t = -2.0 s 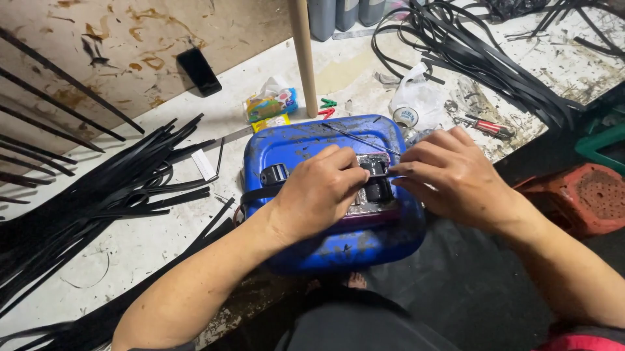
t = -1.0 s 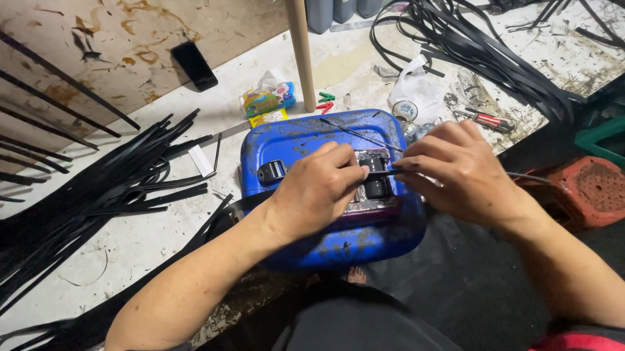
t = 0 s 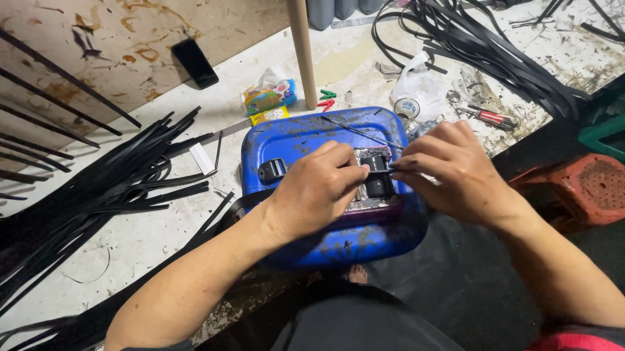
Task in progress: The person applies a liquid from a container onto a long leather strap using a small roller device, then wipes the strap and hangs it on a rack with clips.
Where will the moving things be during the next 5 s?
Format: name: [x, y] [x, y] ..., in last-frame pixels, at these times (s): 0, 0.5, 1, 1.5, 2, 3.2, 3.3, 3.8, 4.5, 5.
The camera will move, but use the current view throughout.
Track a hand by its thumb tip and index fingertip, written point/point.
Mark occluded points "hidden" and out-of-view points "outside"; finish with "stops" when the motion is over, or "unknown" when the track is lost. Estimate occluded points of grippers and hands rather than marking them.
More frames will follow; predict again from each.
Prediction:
long black leather strap: [377, 173] [377, 174] [377, 172] [376, 171] [376, 172] [384, 173] [380, 174] [378, 175] [391, 176] [394, 176]
right hand: [393, 175]/[397, 168] [392, 178]/[392, 167] [389, 177]/[392, 168] [387, 170]/[392, 170] [385, 170]/[401, 171] [418, 175]/[421, 171] [393, 179]/[397, 169] [389, 172]/[395, 174] [425, 175]/[439, 176] [420, 176]/[435, 177]

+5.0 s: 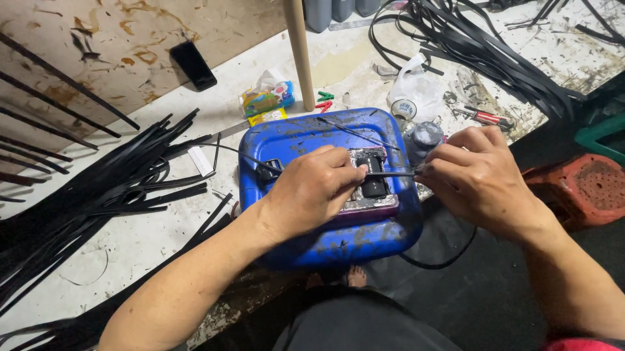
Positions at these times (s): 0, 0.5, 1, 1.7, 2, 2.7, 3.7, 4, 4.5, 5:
long black leather strap: [391, 175] [377, 172] [360, 173] [392, 171] [379, 171] [395, 173] [395, 172] [390, 174] [397, 172] [390, 173]
left hand: [363, 179]/[362, 180] [355, 179]/[359, 175] [335, 179]/[333, 179] [363, 179]/[364, 177] [363, 179]/[364, 177] [360, 179]/[362, 178] [361, 177]/[362, 173] [356, 177]/[362, 177] [362, 179]/[363, 174] [362, 179]/[369, 174]
right hand: [416, 175]/[431, 176] [390, 172]/[394, 168] [370, 170]/[386, 170] [406, 170]/[418, 170] [386, 170]/[393, 171] [412, 173]/[423, 173] [411, 171]/[420, 171] [406, 172]/[414, 176] [414, 172]/[425, 172] [398, 173]/[404, 171]

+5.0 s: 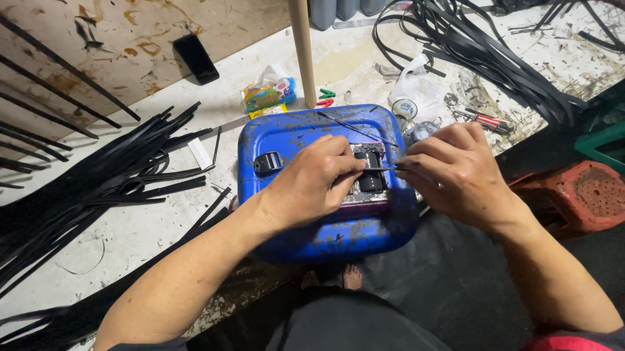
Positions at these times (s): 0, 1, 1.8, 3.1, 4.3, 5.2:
long black leather strap: [389, 169] [420, 168] [430, 161] [468, 193] outside outside
left hand: [360, 173]/[368, 169] [381, 161]/[384, 166] [387, 161]/[399, 152] [407, 229]/[401, 218] outside outside
right hand: [397, 168]/[403, 166] [437, 160]/[439, 172] [477, 170]/[465, 165] [479, 202]/[503, 226] outside outside

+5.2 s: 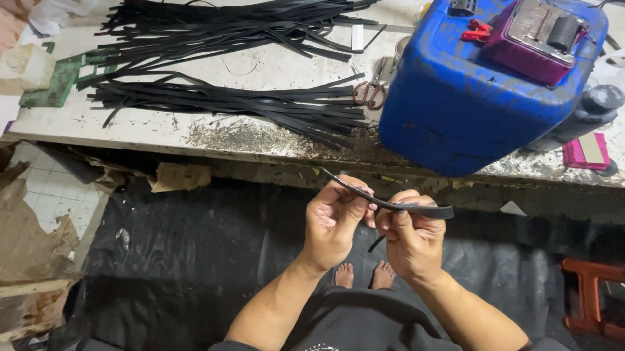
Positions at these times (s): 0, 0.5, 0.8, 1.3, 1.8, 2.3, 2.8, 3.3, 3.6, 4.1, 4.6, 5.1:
long black leather strap: [395, 206] [395, 197] [393, 184] [407, 173] [432, 154] [474, 146] [499, 133] [504, 137] [502, 123] [504, 121] [504, 125] [486, 130]
thin dye-stained applicator stick: [567, 41] [567, 41] [567, 41] [567, 41] [544, 22] [570, 19] [604, 50] outside [617, 113] [609, 111] outside outside
left hand: [367, 198]/[369, 195] [356, 177]/[364, 181] [375, 166]/[380, 168] [398, 155]/[400, 155] [426, 148]/[424, 150] [470, 142]/[468, 139] [493, 131]/[489, 134] [498, 123]/[496, 128] [496, 121]/[495, 124] [499, 118]/[497, 123] [497, 119]/[495, 124] [481, 120]/[478, 120]
right hand: [400, 205]/[398, 211] [391, 194]/[389, 197] [375, 202]/[367, 210] [471, 193]/[461, 212] [562, 31]/[566, 30] [577, 31]/[570, 33] [609, 67]/[599, 63] [621, 112]/outside [591, 135]/[599, 130] [578, 128]/[569, 126] [575, 122]/[572, 117] [609, 17]/[607, 15]

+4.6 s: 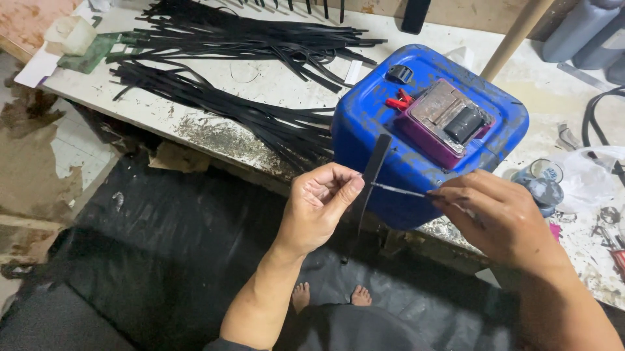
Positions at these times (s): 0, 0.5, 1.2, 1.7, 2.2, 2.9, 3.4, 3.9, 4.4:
long black leather strap: [368, 190] [352, 191] [334, 182] [269, 199] [212, 242] [200, 253] [221, 274] [236, 287] [245, 291]
thin dye-stained applicator stick: [415, 194] [520, 93] [507, 99] [466, 135] hidden hidden hidden hidden hidden
left hand: [361, 183]/[362, 187] [347, 180]/[349, 179] [325, 179]/[326, 172] [241, 191]/[239, 185] [118, 221]/[125, 216] [180, 259]/[183, 258] [219, 285]/[220, 282] [231, 295]/[232, 295] [233, 300]/[234, 300]
right hand: [438, 205]/[436, 199] [532, 112]/[530, 110] [535, 107]/[532, 111] [318, 246]/[297, 228] [273, 250]/[273, 251] [267, 255]/[266, 257] [255, 276]/[256, 274] [272, 289]/[273, 285] [295, 291]/[295, 285]

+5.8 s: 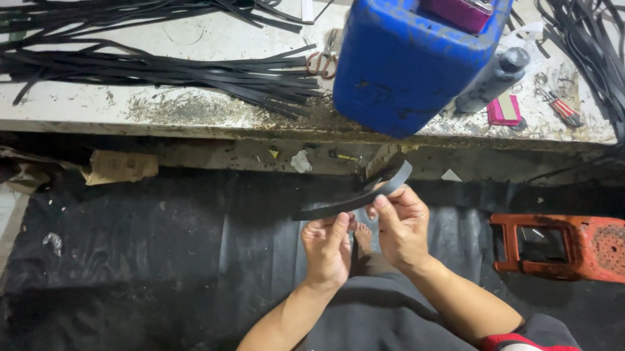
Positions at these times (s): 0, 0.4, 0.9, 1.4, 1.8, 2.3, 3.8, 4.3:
long black leather strap: [369, 198] [399, 199] [462, 214] [563, 230] outside outside outside outside
left hand: [348, 214]/[347, 212] [358, 218]/[362, 226] [406, 228]/[410, 237] [495, 243]/[503, 251] [530, 248]/[538, 262] [501, 220]/[505, 223] outside outside
right hand: [377, 196]/[378, 199] [410, 200]/[409, 208] [499, 213]/[489, 221] [624, 227]/[624, 241] outside outside outside/[621, 138] outside

